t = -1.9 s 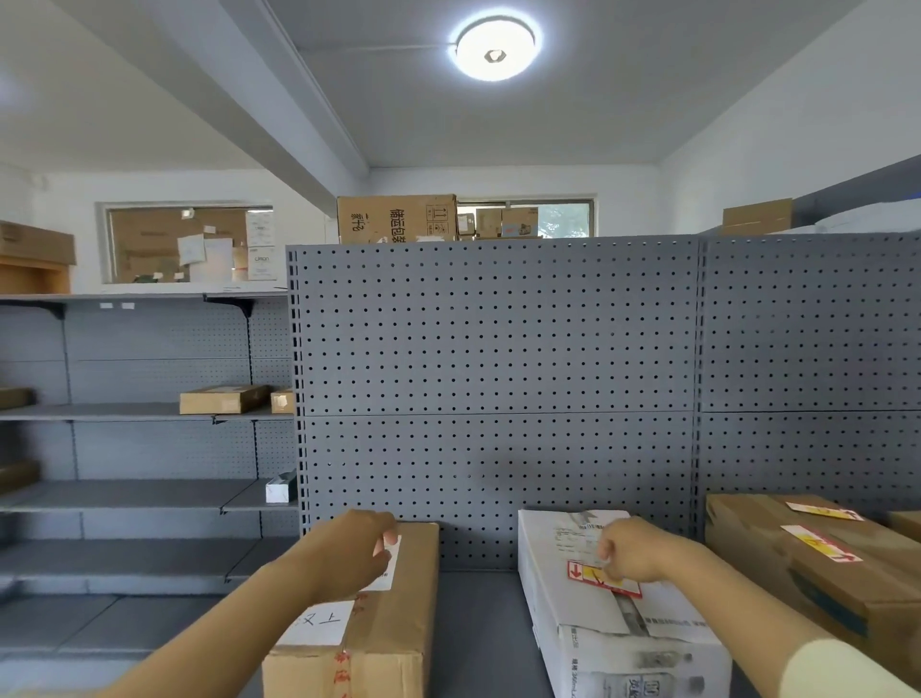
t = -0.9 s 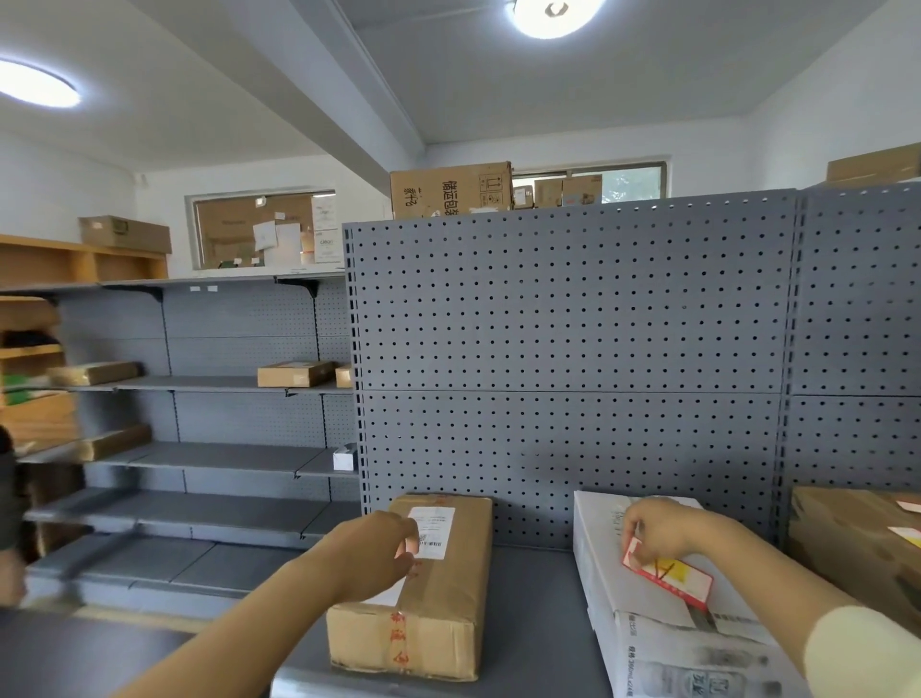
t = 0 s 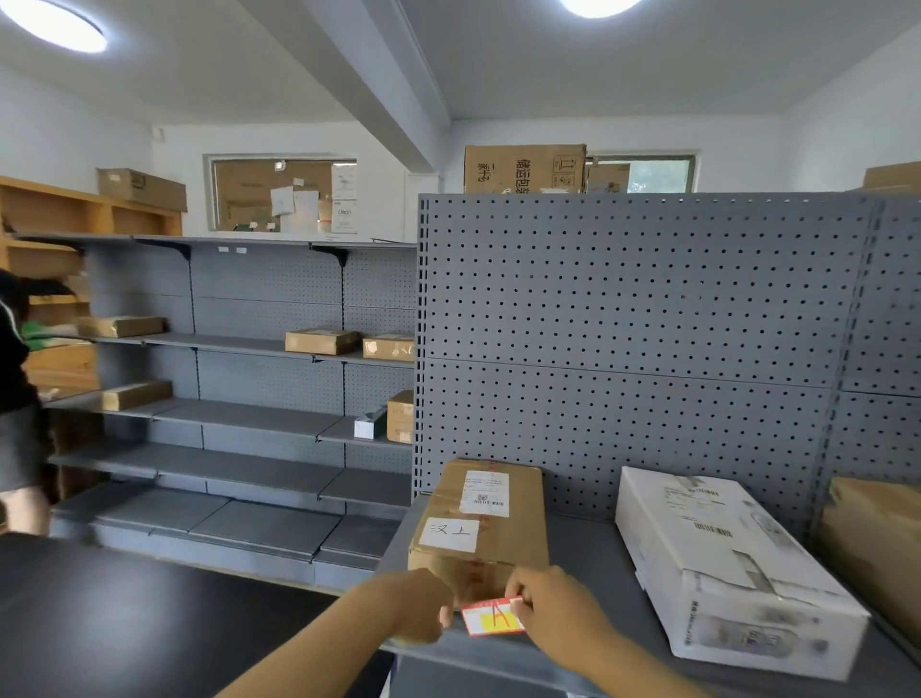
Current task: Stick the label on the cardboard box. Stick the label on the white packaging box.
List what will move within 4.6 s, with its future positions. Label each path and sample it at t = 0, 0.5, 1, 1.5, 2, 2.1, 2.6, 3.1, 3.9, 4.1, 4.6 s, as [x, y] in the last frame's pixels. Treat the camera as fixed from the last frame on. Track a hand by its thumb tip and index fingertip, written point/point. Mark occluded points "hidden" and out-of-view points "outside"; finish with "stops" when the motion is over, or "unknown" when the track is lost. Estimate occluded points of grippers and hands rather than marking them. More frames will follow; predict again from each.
red and yellow label marked A: [494, 617] [490, 623] [487, 626] [470, 638] stops
red and yellow label marked B: outside outside outside outside outside outside outside outside outside outside [908, 510]
left hand: [435, 617]/[453, 615] [434, 648]/[453, 624] [432, 646]/[450, 627] [417, 624]/[427, 620] [519, 579]/[529, 572] [555, 564]/[559, 559] [826, 621]/[824, 615] outside [872, 547]/[860, 550] [858, 540]/[845, 542] [842, 547]/[829, 542]
right hand: [516, 598]/[508, 609] [516, 602]/[510, 609] [510, 600]/[502, 606] [501, 618]/[478, 611] [583, 607]/[562, 594] [624, 603]/[601, 586] outside outside outside outside outside

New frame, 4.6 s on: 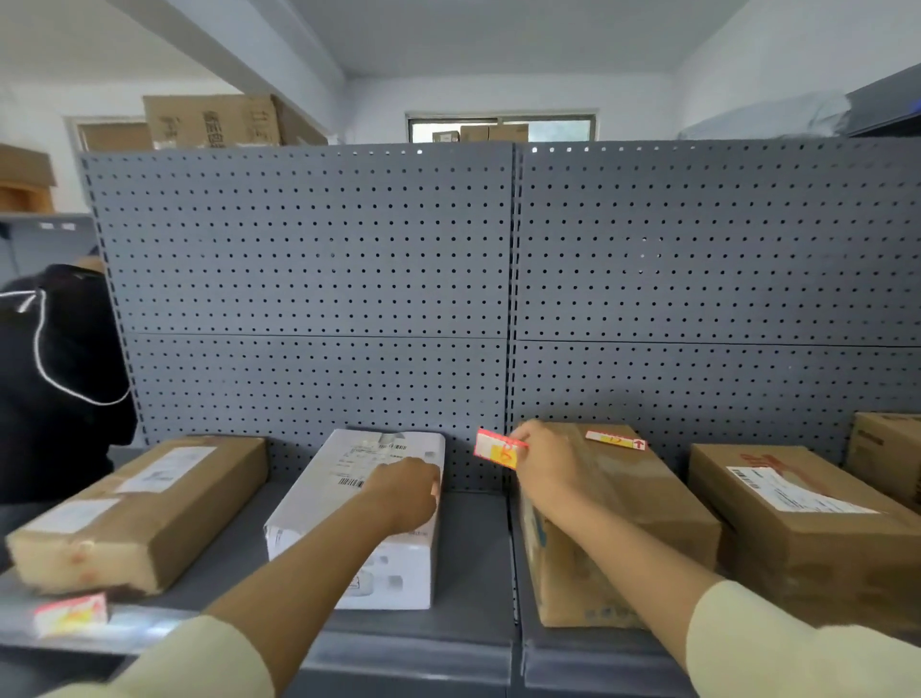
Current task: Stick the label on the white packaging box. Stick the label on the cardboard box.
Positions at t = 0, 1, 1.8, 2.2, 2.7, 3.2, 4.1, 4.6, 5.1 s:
red and yellow label marked B: [499, 448] [332, 615] [350, 621] [338, 636] stops
left hand: [426, 488]/[435, 484] [275, 633]/[305, 626] [282, 636]/[315, 626] [272, 629]/[292, 630] [303, 597]/[320, 596] [367, 518]/[391, 517] [503, 556]/[517, 559] [593, 536]/[594, 542] [639, 586]/[637, 594]
right hand: [529, 446]/[517, 441] [356, 592]/[344, 592] [373, 592]/[363, 592] [377, 619]/[349, 603] [381, 595]/[363, 579] [434, 541]/[416, 531] [577, 554]/[562, 549] [744, 552]/[718, 550] [788, 607]/[768, 598]

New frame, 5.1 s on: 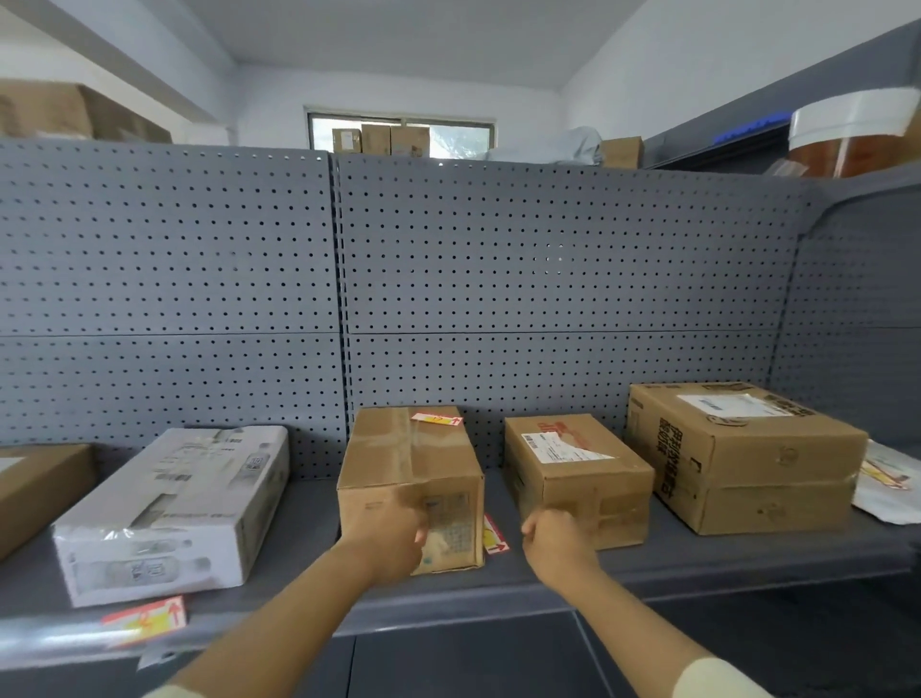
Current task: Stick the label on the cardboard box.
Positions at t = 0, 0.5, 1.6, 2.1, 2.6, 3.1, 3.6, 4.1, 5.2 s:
red and yellow label marked C: [494, 535] [494, 535] [486, 523] [491, 512] [504, 512] [454, 580] [405, 594] stops
left hand: [411, 534]/[414, 542] [363, 585]/[367, 587] [357, 589]/[361, 592] [346, 598]/[361, 594] [359, 618]/[376, 595] [352, 624]/[373, 612] [343, 640]/[376, 605] [354, 616]/[377, 595] [407, 435]/[420, 430]
right hand: [533, 536]/[522, 532] [492, 534]/[495, 537] [488, 525]/[491, 536] [501, 506]/[503, 528] [521, 519]/[519, 510] [473, 577]/[468, 572] [420, 576]/[416, 580] [426, 565]/[415, 555] [471, 441]/[473, 436]

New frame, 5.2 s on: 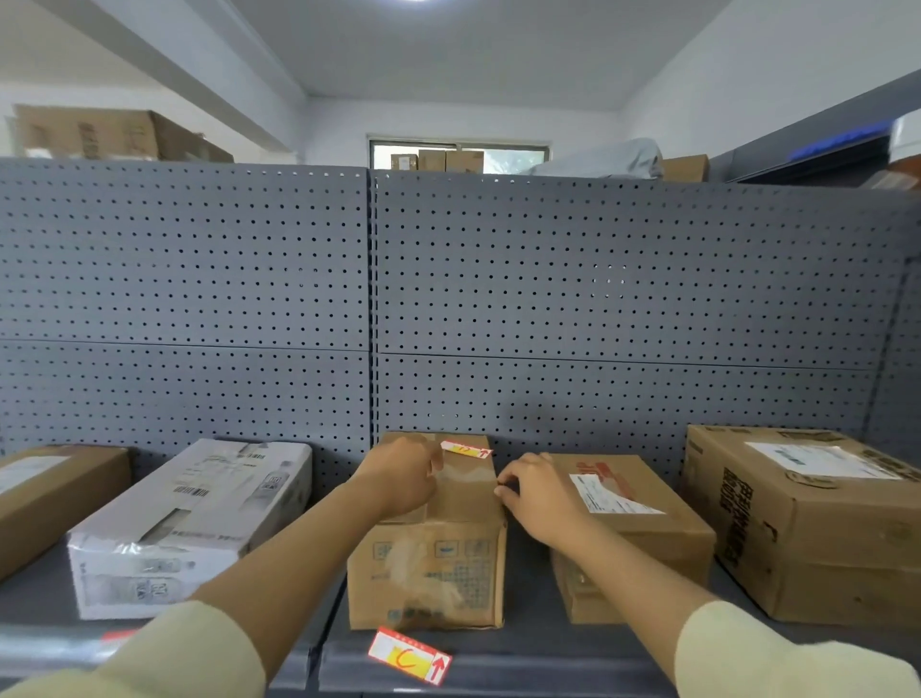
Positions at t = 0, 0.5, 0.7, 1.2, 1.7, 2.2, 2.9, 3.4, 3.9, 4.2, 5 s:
red and yellow label marked D: [466, 450] [462, 447] [458, 449] [462, 450] [485, 448] [546, 449] [622, 513] [642, 633] [644, 621] [647, 625] [650, 628]
left hand: [424, 468]/[440, 463] [423, 451]/[436, 446] [417, 449]/[432, 445] [423, 445]/[437, 444] [451, 441]/[458, 443] [524, 468]/[532, 465] [599, 535]/[605, 517] [608, 647]/[614, 633] [618, 668]/[640, 634] [618, 679]/[641, 638] [614, 687]/[623, 644]
right hand: [495, 480]/[499, 474] [476, 451]/[480, 448] [470, 445]/[470, 442] [460, 455]/[475, 452] [493, 434]/[489, 437] [558, 446]/[559, 445] [654, 515]/[653, 509] [661, 633]/[671, 632] [668, 625]/[675, 622] [674, 628]/[681, 628] [677, 634]/[683, 631]

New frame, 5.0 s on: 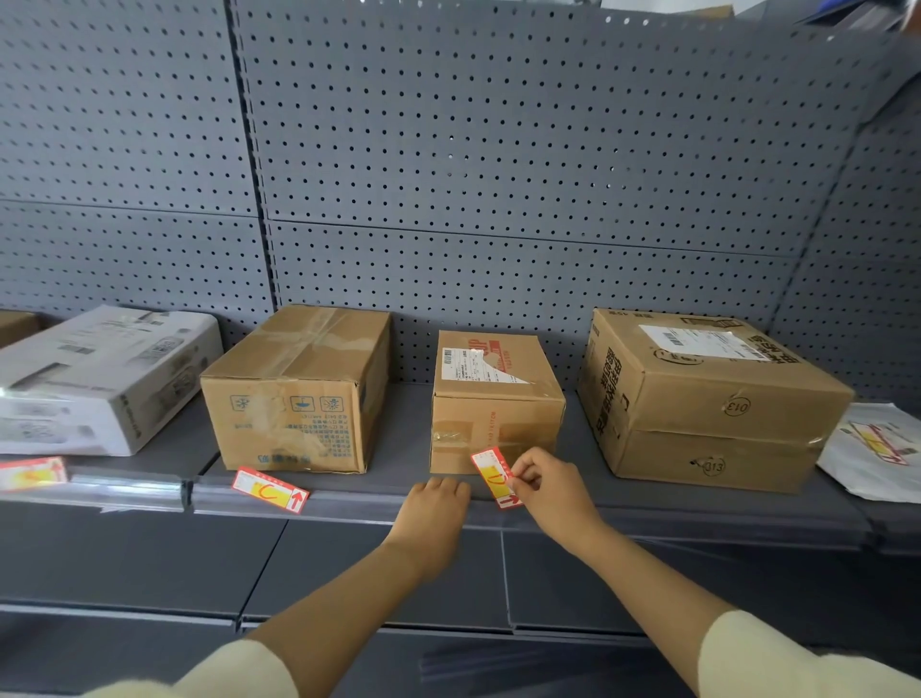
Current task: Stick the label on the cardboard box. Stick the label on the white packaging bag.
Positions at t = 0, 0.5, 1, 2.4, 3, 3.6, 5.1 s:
red and yellow label marked D: [498, 478] [485, 497] stops
red and yellow label marked E: hidden hidden hidden outside outside hidden [824, 492]
left hand: [447, 519]/[465, 488] [443, 511]/[470, 484] [447, 469]/[463, 457] [869, 521]/[860, 519] outside/[918, 498] [898, 487]/[895, 479] [733, 492]/[723, 489]
right hand: [509, 480]/[512, 478] [500, 491]/[501, 490] [513, 476]/[507, 469] outside outside outside [852, 473]/[851, 478]

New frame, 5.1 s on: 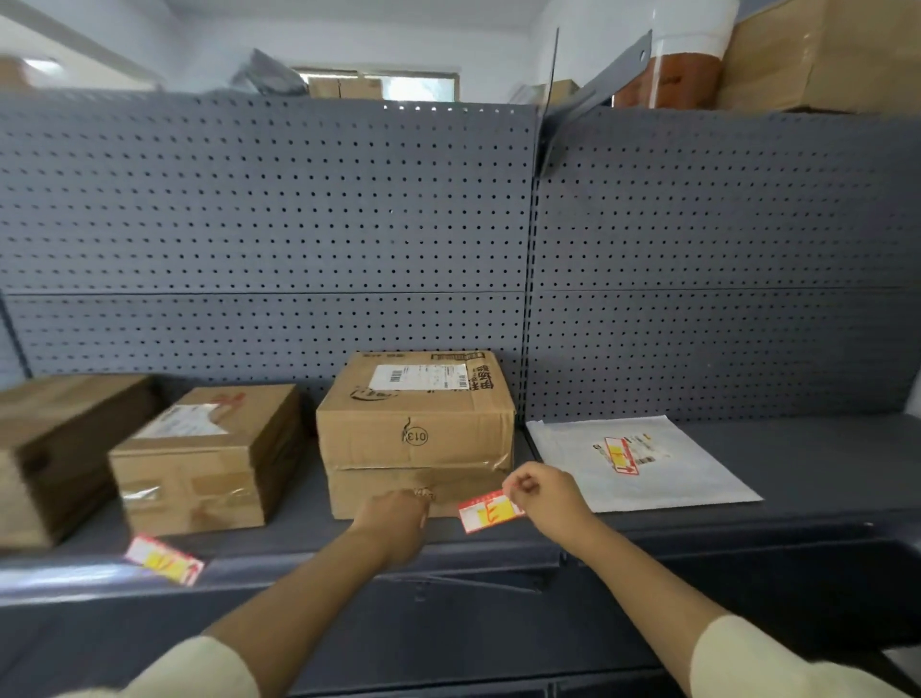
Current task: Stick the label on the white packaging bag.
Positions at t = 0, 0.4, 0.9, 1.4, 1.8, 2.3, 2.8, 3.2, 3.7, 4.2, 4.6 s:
red and yellow label marked E: [491, 511] [416, 515] [411, 529] [428, 531] [429, 536] [437, 537] [415, 552] [412, 548] hidden hidden hidden
left hand: [411, 522]/[416, 520] [339, 529]/[347, 527] [354, 556]/[371, 548] [368, 570]/[392, 536] [371, 566]/[389, 537] [377, 567]/[389, 540] [372, 568]/[394, 546] [369, 549]/[385, 523] [451, 502]/[462, 493] [549, 497]/[567, 489] [590, 467]/[600, 460]
right hand: [511, 489]/[505, 495] [441, 494]/[425, 492] [423, 515]/[417, 514] [444, 515]/[433, 514] [445, 516]/[434, 516] [453, 518]/[442, 517] [426, 525]/[419, 525] [430, 507]/[432, 512] [490, 507]/[488, 511] [601, 504]/[595, 500] [646, 466]/[642, 464]

